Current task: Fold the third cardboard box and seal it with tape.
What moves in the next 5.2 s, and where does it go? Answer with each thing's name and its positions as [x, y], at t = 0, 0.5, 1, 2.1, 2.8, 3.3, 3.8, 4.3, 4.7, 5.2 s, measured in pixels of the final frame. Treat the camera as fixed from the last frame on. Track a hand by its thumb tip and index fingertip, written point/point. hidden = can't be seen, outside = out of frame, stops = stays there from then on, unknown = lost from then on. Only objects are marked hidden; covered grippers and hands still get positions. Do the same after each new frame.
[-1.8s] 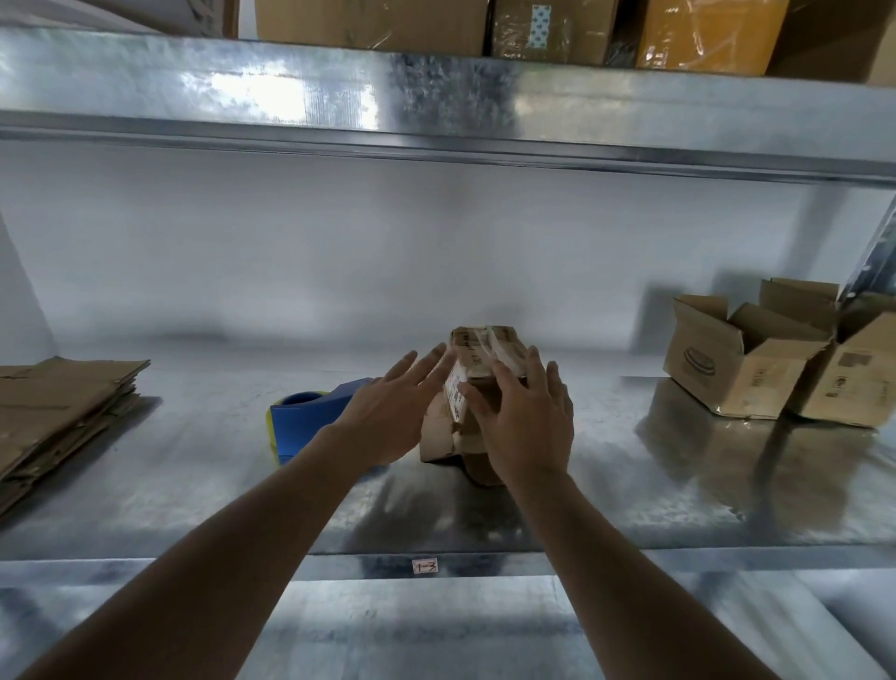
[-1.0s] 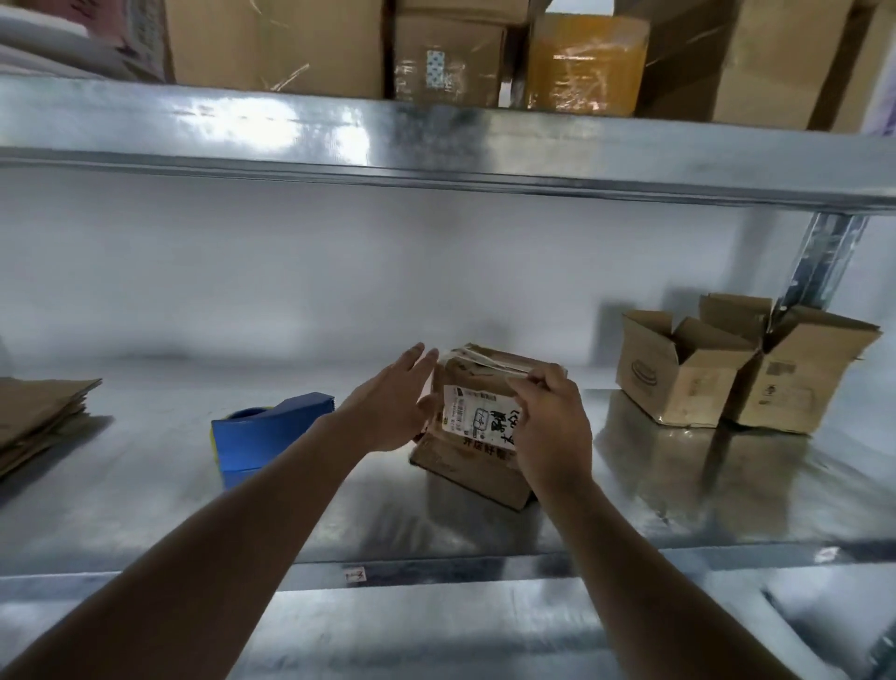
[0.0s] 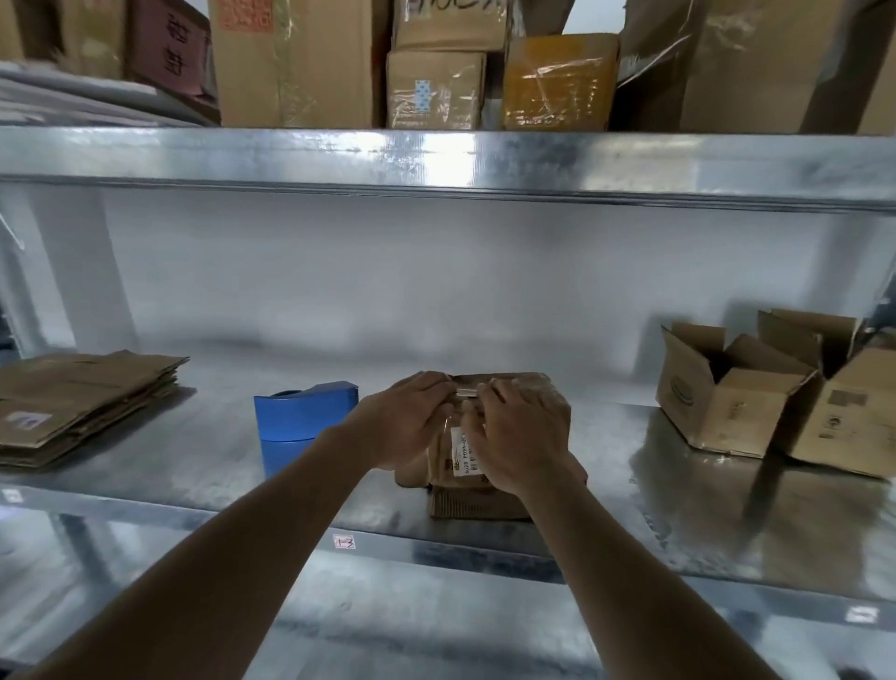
small narrow cardboard box: [483, 442] [486, 446] [493, 442] [503, 433] [501, 438] [506, 438] [505, 441] [511, 437] stops
left hand: [446, 406]/[453, 391] [450, 407]/[462, 386] [430, 425]/[453, 369] [453, 411]/[472, 365] [445, 413]/[463, 367] [464, 415]/[476, 377] [478, 425]/[489, 377] [479, 422]/[492, 373] [489, 421]/[492, 374] [493, 417]/[501, 378]
right hand: [470, 401]/[482, 385] [460, 406]/[477, 393] [479, 410]/[485, 379] [502, 423]/[499, 404] [513, 421]/[513, 403] [508, 418]/[498, 383] [507, 422]/[499, 382] [538, 416]/[539, 387] [538, 414]/[545, 393] [526, 424]/[523, 402]

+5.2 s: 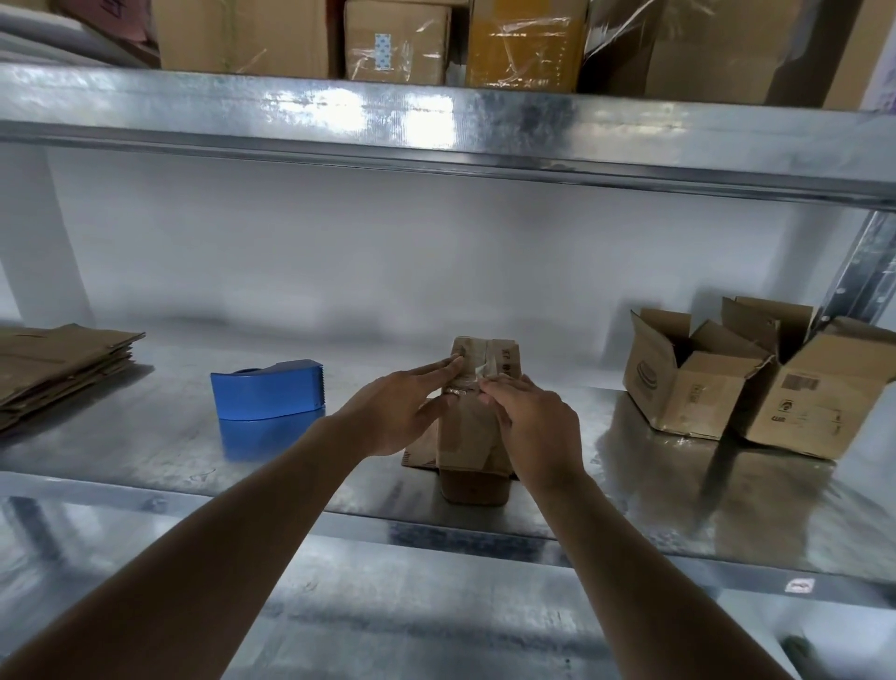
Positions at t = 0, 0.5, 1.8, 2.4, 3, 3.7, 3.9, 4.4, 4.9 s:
small narrow cardboard box: [476, 416] [476, 417] [475, 406] [484, 391] [485, 382] [482, 413] [485, 416] [520, 403] [573, 385]
left hand: [456, 395]/[467, 357] [444, 399]/[456, 356] [445, 416]/[421, 349] [434, 428]/[447, 378] [437, 300]/[440, 273] [500, 407]/[466, 351] [500, 405]/[476, 365] [518, 388]/[508, 355] [583, 371]/[552, 359]
right hand: [490, 403]/[488, 382] [475, 395]/[478, 375] [515, 417]/[520, 393] [517, 440]/[527, 391] [581, 339]/[571, 318] [506, 370]/[521, 374] [504, 378]/[516, 384] [524, 372]/[546, 370] [590, 360]/[604, 370]

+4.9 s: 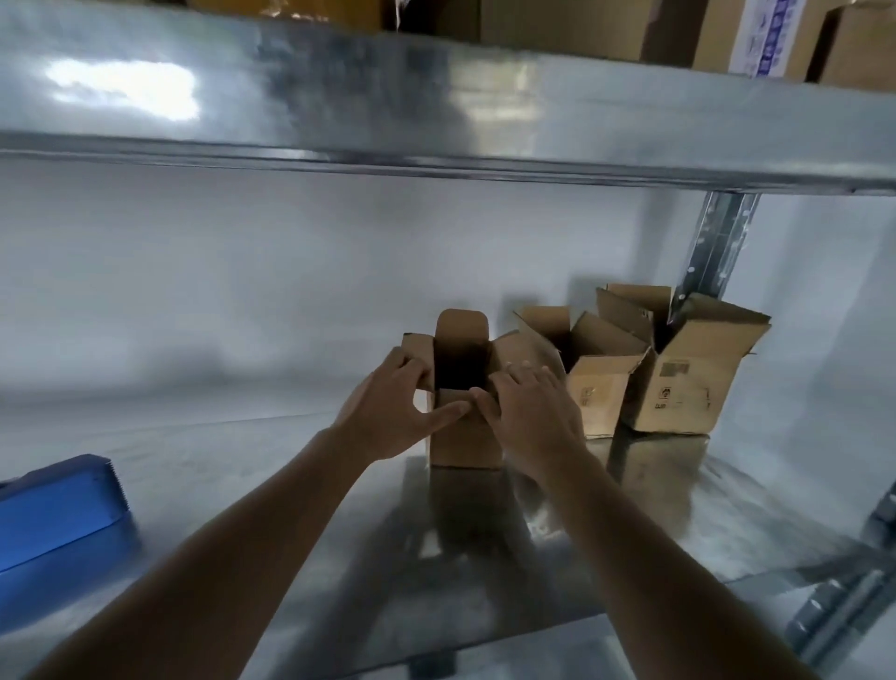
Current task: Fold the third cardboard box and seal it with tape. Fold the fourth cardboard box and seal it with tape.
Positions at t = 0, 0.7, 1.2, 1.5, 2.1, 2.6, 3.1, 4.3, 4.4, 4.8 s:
small narrow cardboard box: [465, 404] [481, 396] [488, 395] [484, 373] stops
left hand: [470, 404]/[434, 389] [491, 384]/[463, 375] [469, 368]/[465, 373] [407, 393]/[401, 354] [88, 517]/[128, 428] outside unknown
right hand: [476, 387]/[493, 390] [512, 371]/[507, 373] [494, 345]/[494, 357] [425, 374]/[439, 370] [163, 483]/[214, 436] outside unknown

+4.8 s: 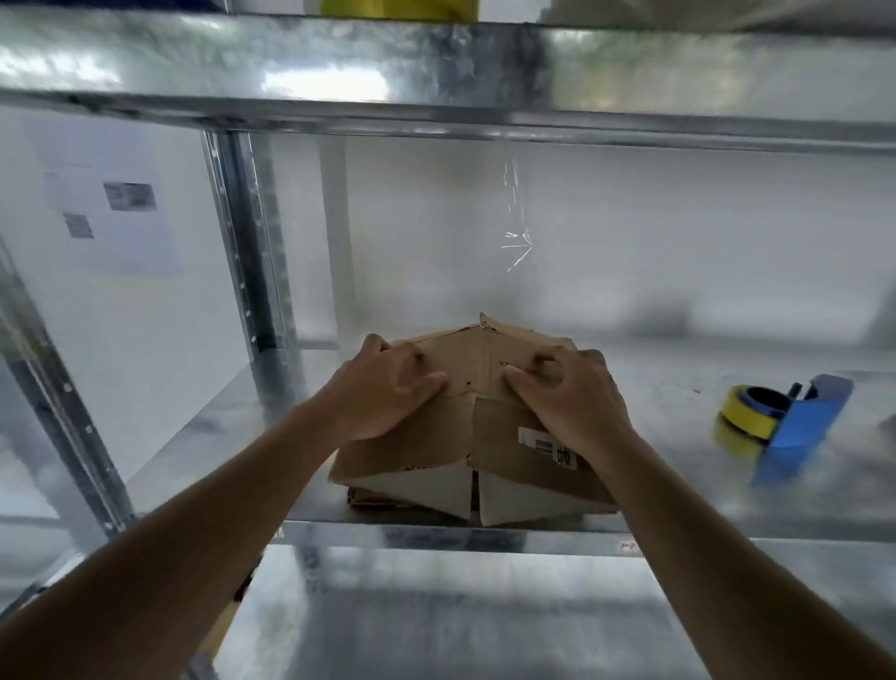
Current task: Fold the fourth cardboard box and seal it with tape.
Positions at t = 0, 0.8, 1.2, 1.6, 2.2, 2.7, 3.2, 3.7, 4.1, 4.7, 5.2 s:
cardboard box printed STY10W-4WX: [473, 418] [618, 416] [837, 426] outside outside outside outside outside outside outside outside
left hand: [435, 361]/[416, 374] [629, 341]/[543, 283] [863, 425]/[751, 278] outside outside outside outside outside outside outside outside
right hand: [505, 368]/[531, 357] [653, 355]/[673, 315] outside/[887, 313] outside outside outside outside outside outside outside outside

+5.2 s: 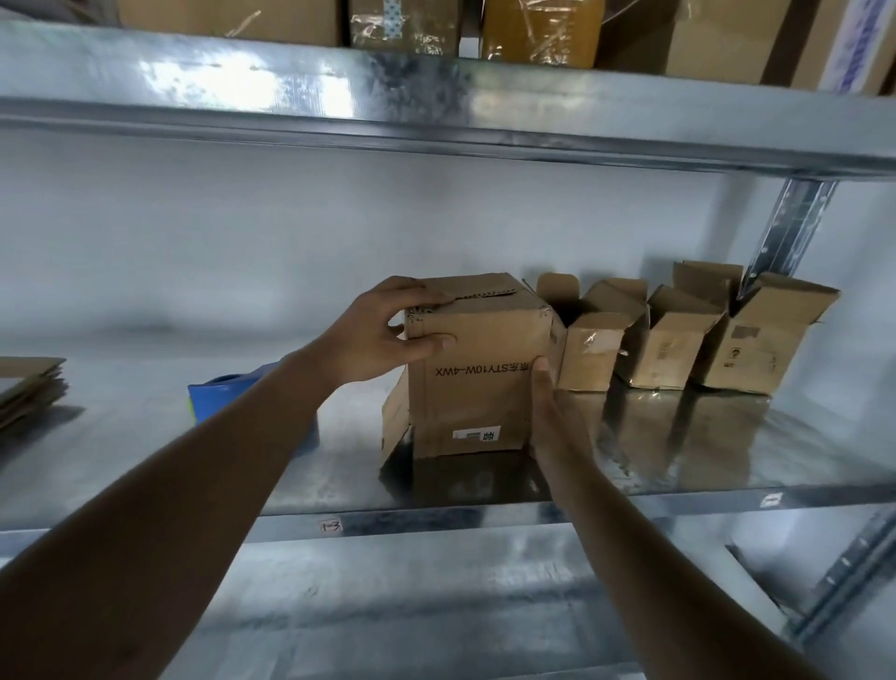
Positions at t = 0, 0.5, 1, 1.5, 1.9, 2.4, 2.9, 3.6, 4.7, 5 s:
cardboard box printed STY10W-4WX: [479, 367] [480, 385] [473, 393] [454, 395] [431, 392] [403, 392] [402, 391] [406, 384] stops
blue tape dispenser: [231, 395] [231, 395] [231, 395] [231, 395] [231, 395] [263, 394] [275, 341] [303, 295] [357, 286] [349, 286]
left hand: [442, 342]/[449, 297] [452, 340]/[455, 320] [445, 384]/[452, 343] [430, 396]/[437, 354] [363, 337]/[377, 322] [242, 404]/[244, 389] [253, 367]/[262, 335] [279, 315]/[294, 273] [338, 290]/[359, 244] [352, 268]/[365, 259]
right hand: [543, 354]/[523, 368] [527, 363]/[541, 368] [536, 355]/[525, 379] [485, 348]/[479, 342] [446, 344]/[449, 347] [413, 339]/[412, 334] [412, 340]/[409, 346] [382, 310]/[392, 298] [429, 295]/[426, 308] [427, 305]/[434, 332]

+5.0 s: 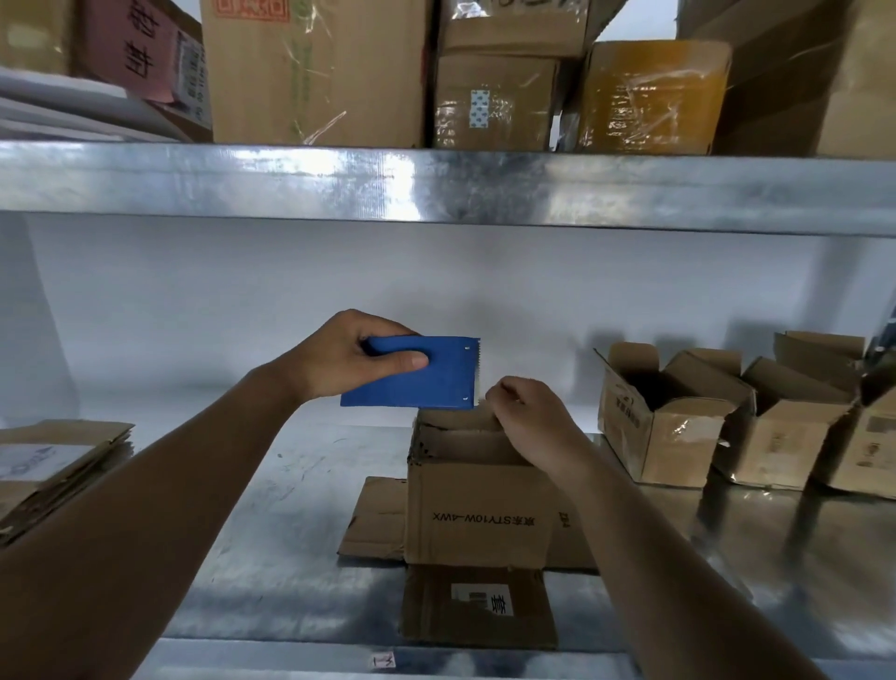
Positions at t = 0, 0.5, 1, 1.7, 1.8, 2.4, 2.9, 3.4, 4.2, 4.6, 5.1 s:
cardboard box printed STY10W-4WX: [479, 495] [479, 495] [479, 495] [479, 495] [479, 495] [479, 495] [479, 495] [468, 487] [445, 487] [430, 487] [423, 488]
blue tape dispenser: [413, 372] [384, 382] [357, 392] [359, 407] [361, 405] [358, 410] [355, 413] [346, 415] [287, 445] [297, 455] [294, 468]
left hand: [418, 354]/[431, 342] [403, 341]/[402, 353] [388, 348]/[371, 371] [382, 369]/[371, 385] [382, 366]/[374, 382] [383, 369]/[376, 385] [386, 376]/[371, 389] [381, 376]/[367, 393] [331, 396]/[326, 415] [347, 411]/[329, 436] [351, 418]/[327, 446]
right hand: [496, 392]/[503, 422] [502, 390]/[503, 412] [527, 392]/[529, 407] [560, 415]/[554, 427] [558, 428]/[550, 444] [529, 453]/[533, 478] [525, 408]/[524, 415] [459, 410]/[461, 393] [454, 428]/[453, 407] [402, 414]/[439, 458] [399, 426]/[390, 397]

